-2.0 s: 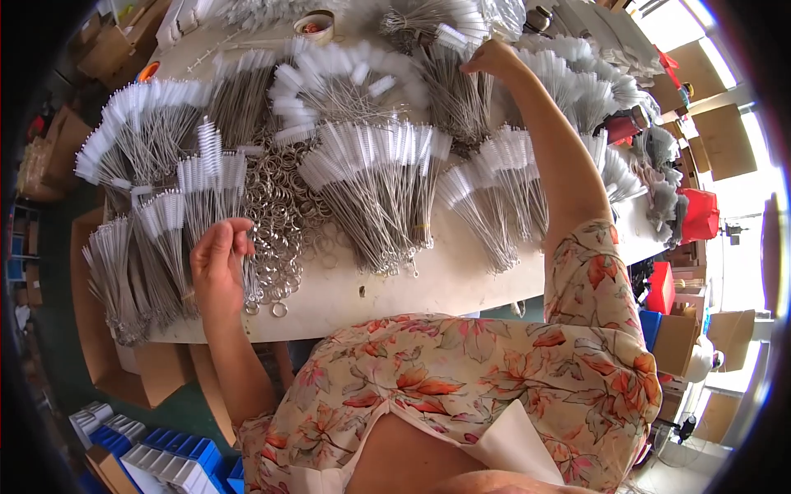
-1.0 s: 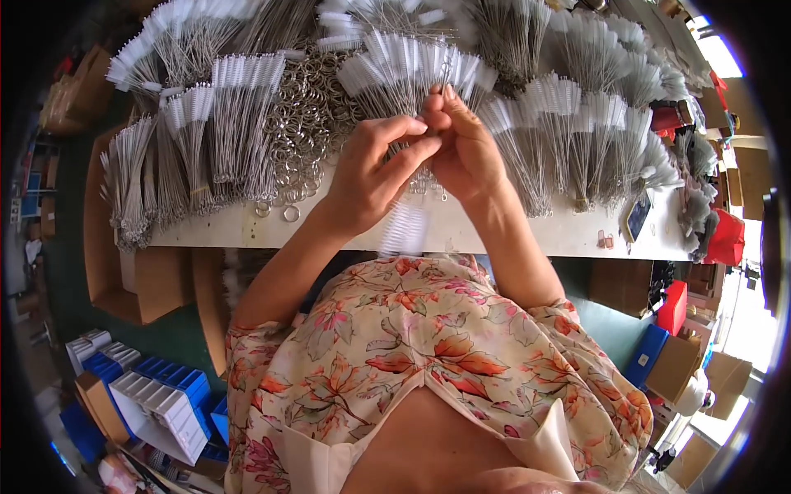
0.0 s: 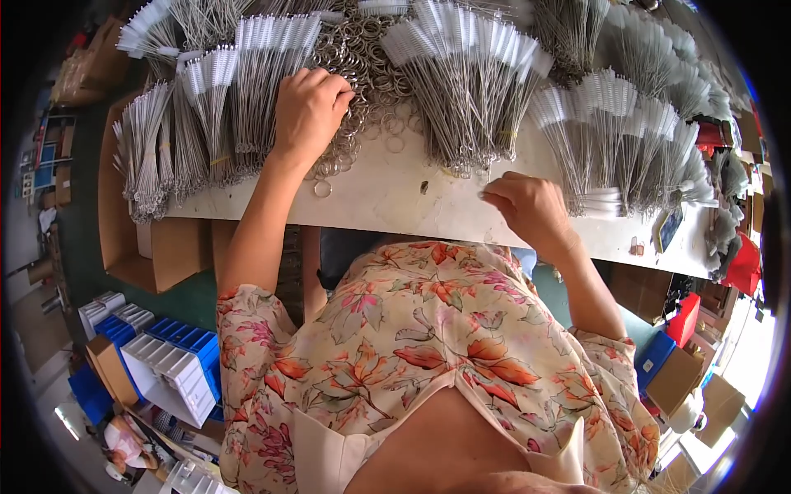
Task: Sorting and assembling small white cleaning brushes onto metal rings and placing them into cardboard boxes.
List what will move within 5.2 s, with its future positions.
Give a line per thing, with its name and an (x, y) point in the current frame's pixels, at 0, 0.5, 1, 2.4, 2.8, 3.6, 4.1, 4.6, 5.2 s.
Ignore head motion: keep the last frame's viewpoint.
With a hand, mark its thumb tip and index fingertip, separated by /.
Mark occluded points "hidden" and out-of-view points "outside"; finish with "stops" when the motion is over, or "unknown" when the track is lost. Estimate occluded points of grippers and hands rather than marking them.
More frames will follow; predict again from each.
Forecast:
bunch of white wire brushes: (581, 200) (477, 156) (488, 157) (467, 185) stops
metal ring: hidden (388, 106) (382, 124) (374, 183) (374, 183) (374, 183) (374, 183) (374, 183) hidden
bunch of thin white wire brushes: hidden hidden hidden hidden hidden (162, 72) (221, 60) (257, 28) (408, 184)
left hand: (348, 93)/(342, 86) (380, 94)/(389, 94) (384, 131)/(389, 91) (277, 59)/(270, 60) (195, 121)/(186, 131) (159, 103)/(160, 97) (207, 89)/(219, 83) (257, 67)/(272, 65) (507, 83)/(501, 71)
right hand: (501, 195)/(499, 195) (403, 143)/(402, 127) (429, 157)/(425, 147) (449, 63)/(462, 56) (545, 40)/(529, 47) (594, 113)/(598, 110) (687, 188)/(686, 193) (731, 164)/(726, 165) (578, 86)/(548, 66)

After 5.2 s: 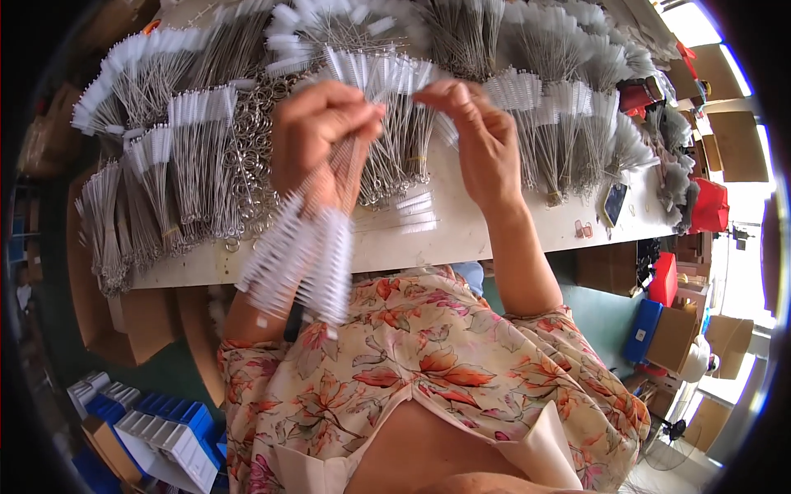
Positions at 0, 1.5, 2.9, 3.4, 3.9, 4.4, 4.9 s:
bunch of white wire brushes: (395, 215) (406, 225) (308, 212) (309, 230) (266, 223) (237, 310) (232, 331)
metal ring: hidden (284, 226) (303, 179) (275, 183) (262, 173) (171, 296) hidden
bunch of thin white wire brushes: (311, 228) (361, 237) (317, 209) (321, 224) (270, 227) (239, 310) (233, 330)
left hand: (382, 116)/(373, 107) (284, 221)/(285, 211) (282, 174)/(289, 152) (256, 171)/(278, 178) (216, 171)/(248, 143) (166, 289)/(177, 286) (261, 306)/(261, 303)
right hand: (452, 96)/(425, 87) (327, 241)/(324, 236) (323, 184)/(320, 180) (314, 184)/(305, 182) (286, 204)/(282, 186) (300, 250)/(301, 244) (307, 258)/(310, 257)

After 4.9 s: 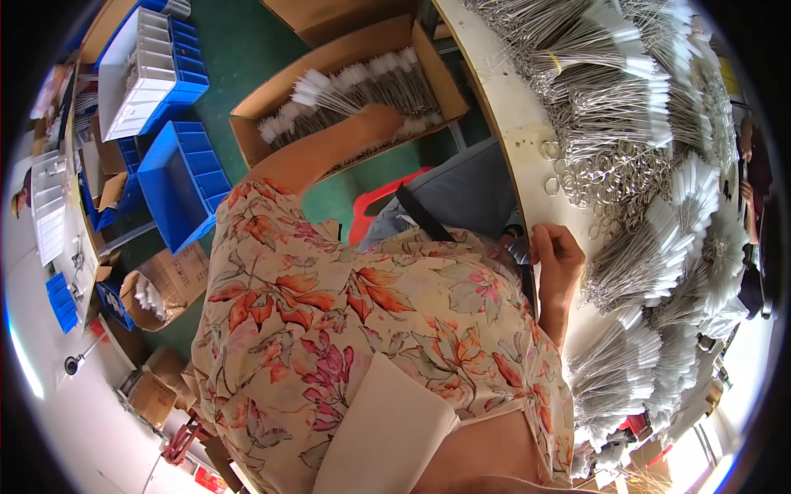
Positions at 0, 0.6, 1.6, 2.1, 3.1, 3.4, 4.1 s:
bunch of white wire brushes: hidden hidden hidden (696, 70) (658, 173) (674, 178) (660, 293)
left hand: (392, 130)/(392, 127) (496, 136)/(506, 142) unknown
right hand: (538, 228)/(536, 229) (556, 245)/(556, 240) (690, 214)/(687, 215) (706, 289)/(704, 282) (692, 362)/(689, 362) (679, 357)/(675, 362) (674, 339)/(677, 319)

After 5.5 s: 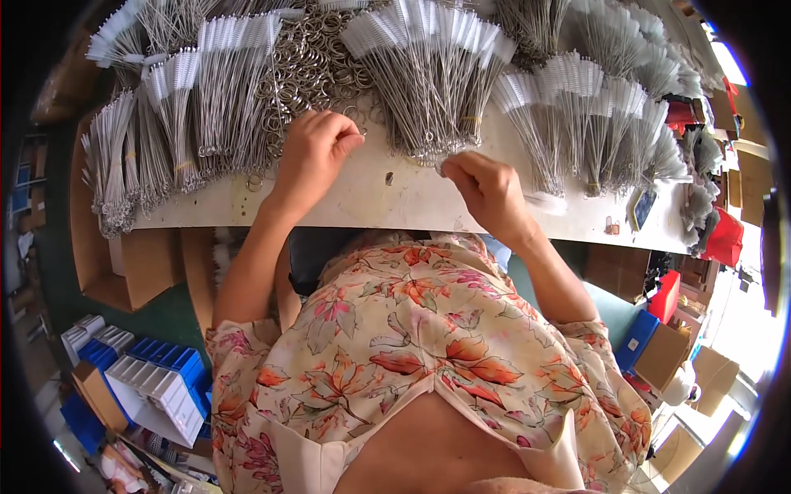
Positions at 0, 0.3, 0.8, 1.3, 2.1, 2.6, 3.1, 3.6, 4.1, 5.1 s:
bunch of white wire brushes: (513, 191) (455, 162) (508, 148) (391, 124) (369, 127) (360, 134) (448, 192) (414, 195) stops
metal ring: (360, 131) (362, 141) (371, 143) (359, 120) (344, 127) (346, 138) (350, 182) (335, 208) stops
bunch of thin white wire brushes: hidden hidden hidden hidden hidden hidden hidden hidden (133, 105) (80, 111)
left hand: (359, 141)/(351, 133) (331, 136)/(350, 132) (364, 161)/(369, 115) (349, 133)/(348, 93) (336, 140)/(339, 92) (335, 143)/(344, 100) (305, 121)/(305, 101) (259, 76)/(254, 85) (150, 123)/(143, 133) (97, 132)/(102, 130)
right hand: (451, 170)/(451, 168) (405, 149)/(393, 157) (398, 181)/(391, 165) (389, 109)/(371, 132) (368, 129)/(361, 133) (364, 130)/(362, 130) (366, 188)/(364, 182) (450, 50)/(454, 49) (542, 24)/(537, 27) (547, 110)/(550, 113)

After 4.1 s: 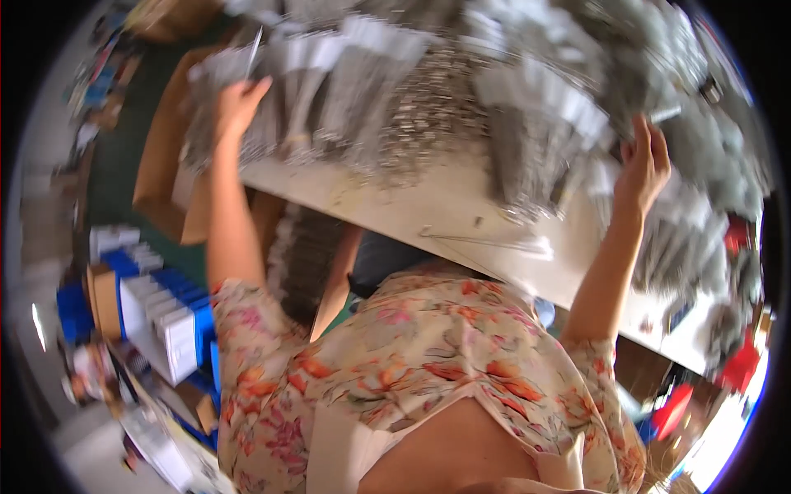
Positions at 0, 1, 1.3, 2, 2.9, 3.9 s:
bunch of thin white wire brushes: (253, 59) (201, 42) (218, 21) (257, 70) (591, 88) (541, 192)
left hand: (266, 83)/(255, 89) (212, 68)/(217, 69) (223, 57)/(233, 46) (249, 96)/(261, 92) (564, 132)/(572, 94) (490, 139)/(472, 33)
right hand: (638, 120)/(633, 120) (621, 197)/(623, 200) (678, 178)/(677, 179) (693, 274)/(688, 273) (598, 89)/(547, 77) (543, 133)/(523, 134)

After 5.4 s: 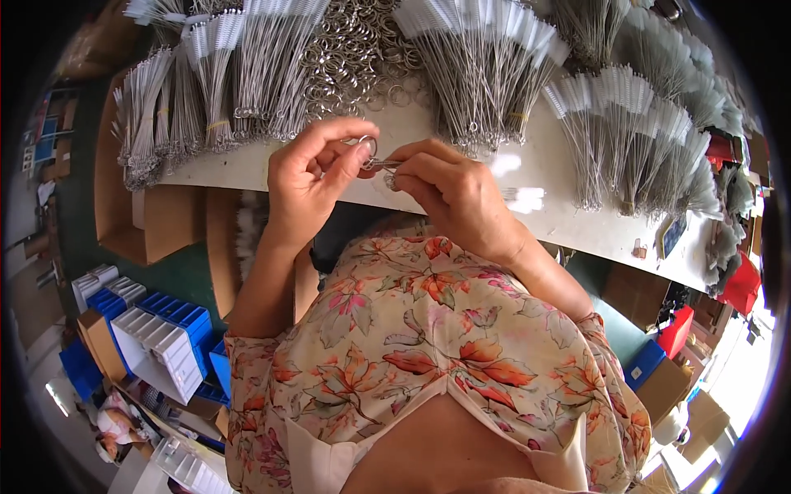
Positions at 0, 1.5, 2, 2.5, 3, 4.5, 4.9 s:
bunch of white wire brushes: (463, 164) (410, 35) (386, 36) (379, 31) (381, 80) hidden hidden
metal ring: (366, 149) outside outside outside outside hidden hidden
bunch of thin white wire brushes: (476, 191) (437, 29) (421, 35) (393, 25) (386, 84) hidden hidden
left hand: (364, 147)/(369, 134) outside outside outside outside (309, 222)/(306, 221) (178, 123)/(195, 115)
right hand: (405, 183)/(404, 178) outside outside outside (390, 37)/(386, 31) (346, 183)/(347, 179) (372, 148)/(368, 143)

